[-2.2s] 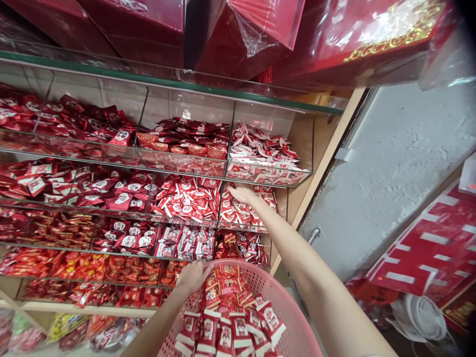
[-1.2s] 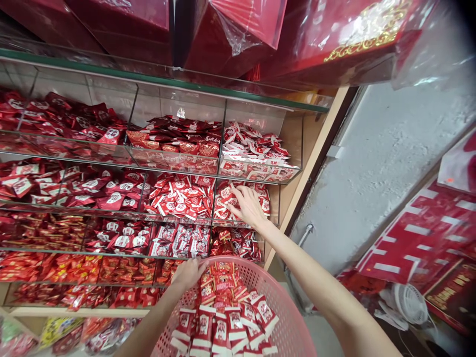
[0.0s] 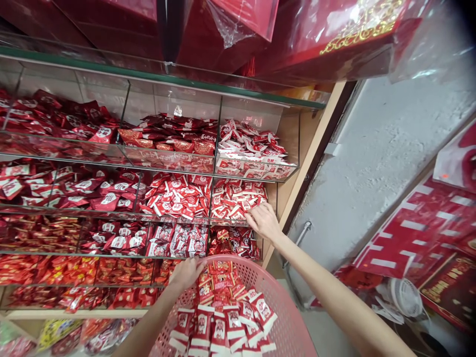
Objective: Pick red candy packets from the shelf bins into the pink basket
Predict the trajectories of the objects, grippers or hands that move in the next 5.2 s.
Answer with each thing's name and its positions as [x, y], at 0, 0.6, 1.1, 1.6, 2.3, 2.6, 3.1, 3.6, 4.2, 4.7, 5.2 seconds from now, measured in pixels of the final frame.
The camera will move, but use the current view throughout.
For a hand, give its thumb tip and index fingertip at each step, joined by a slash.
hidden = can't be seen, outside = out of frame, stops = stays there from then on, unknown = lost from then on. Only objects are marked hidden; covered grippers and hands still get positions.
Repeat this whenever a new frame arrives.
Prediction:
pink plastic basket: [230, 321] [231, 319] [230, 321] [231, 319] [227, 346] [225, 346] [225, 347] [225, 347] [226, 337] [231, 322] [227, 315]
red and white candy packet: hidden hidden hidden hidden [249, 193] [257, 204] [262, 290] [253, 287] [247, 287] stops
right hand: [247, 214]/[248, 214] [244, 189]/[249, 186] [247, 203]/[249, 193] unknown

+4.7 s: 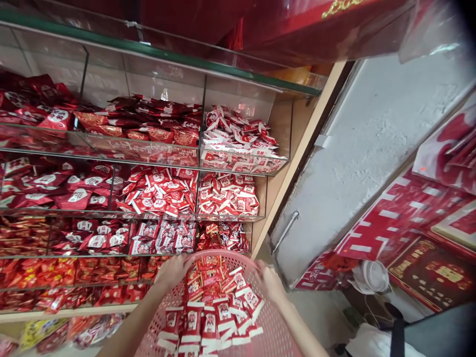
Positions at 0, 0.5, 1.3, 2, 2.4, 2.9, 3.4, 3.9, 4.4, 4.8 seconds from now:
pink plastic basket: [219, 314] [215, 308] [217, 311] [213, 330] [211, 333] [208, 334] [210, 335] [210, 333] [212, 325] [214, 321]
red and white candy packet: hidden hidden [250, 206] [248, 208] [225, 280] [206, 312] [203, 322] [206, 314] [205, 309] [204, 309]
right hand: [256, 269]/[253, 265] [257, 271]/[252, 266] [257, 225]/[253, 215] [257, 206]/[253, 205] [231, 268]/[229, 274] [209, 298]/[206, 302] [215, 303]/[212, 308] [213, 328]/[211, 336] [222, 256]/[218, 254] [223, 208]/[223, 204]

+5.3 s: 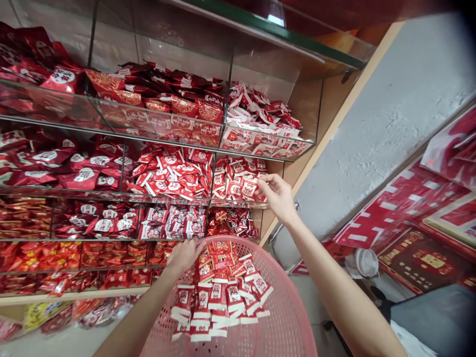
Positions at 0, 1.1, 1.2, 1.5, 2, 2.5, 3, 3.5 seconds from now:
red and white candy packet: [250, 187] [235, 287] [236, 288] [234, 293] [234, 293] [234, 293] hidden hidden
red and white candy packet: [258, 286] [252, 279] [251, 279] [249, 276] [250, 296] [256, 309] [246, 297] [244, 287]
right hand: [259, 182]/[259, 185] [246, 298]/[244, 305] [249, 289]/[246, 295] [262, 265]/[261, 271] [247, 304]/[246, 276] [249, 301]/[246, 292] [246, 301]/[243, 290] [246, 283]/[245, 279]

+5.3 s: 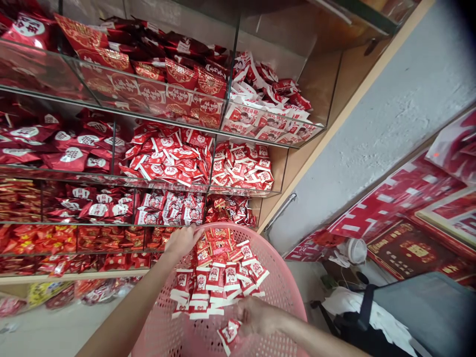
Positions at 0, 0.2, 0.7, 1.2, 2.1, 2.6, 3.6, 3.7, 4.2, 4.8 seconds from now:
pink plastic basket: [221, 298] [221, 301] [221, 300] [223, 295] [223, 295] [223, 294] [226, 287] stops
red and white candy packet: [231, 333] [232, 325] [247, 301] [232, 269] [234, 270] [232, 274] stops
red and white candy packet: hidden hidden hidden hidden hidden hidden hidden hidden [251, 207] [244, 245]
right hand: [241, 340]/[244, 328] [238, 322]/[243, 316] [256, 293]/[248, 294] [232, 256]/[234, 258] [244, 285]/[231, 268] [242, 284]/[231, 278] [244, 189]/[241, 182] [238, 182]/[237, 178] [262, 200]/[255, 202] [248, 236]/[244, 236]

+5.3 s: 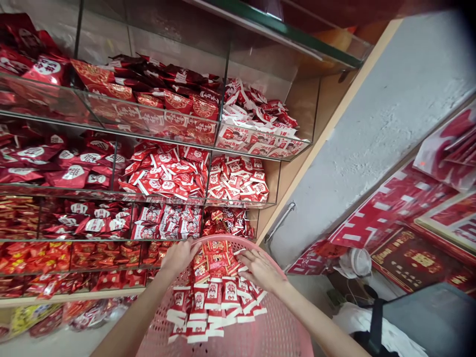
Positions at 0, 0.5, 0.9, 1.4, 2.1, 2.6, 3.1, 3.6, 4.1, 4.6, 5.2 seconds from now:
red and white candy packet: hidden hidden [248, 192] [253, 229] [254, 260] [243, 255] stops
right hand: [240, 274]/[235, 258] [255, 215]/[250, 212] [252, 191]/[251, 196] [264, 221]/[260, 226] [255, 247]/[252, 251] [239, 249]/[242, 238] [239, 259]/[235, 250] [237, 266]/[237, 253] [240, 249]/[239, 237] [257, 180]/[260, 177] [262, 178]/[259, 177]

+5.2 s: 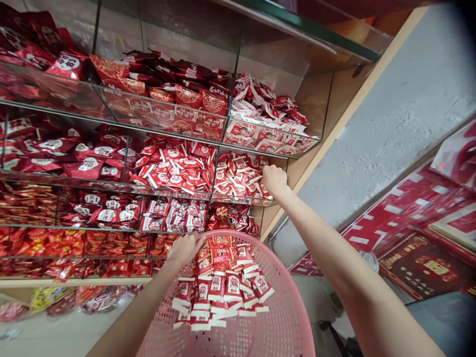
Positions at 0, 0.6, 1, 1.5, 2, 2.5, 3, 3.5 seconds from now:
red and white candy packet: [264, 176] [240, 221] [192, 288] [187, 284] [184, 287] [183, 283] stops
right hand: [268, 175]/[265, 174] [246, 220]/[241, 214] [194, 283]/[196, 279] [181, 298]/[182, 281] [182, 299]/[185, 286] [177, 302]/[185, 286] [186, 265]/[196, 255] [255, 188]/[267, 181]

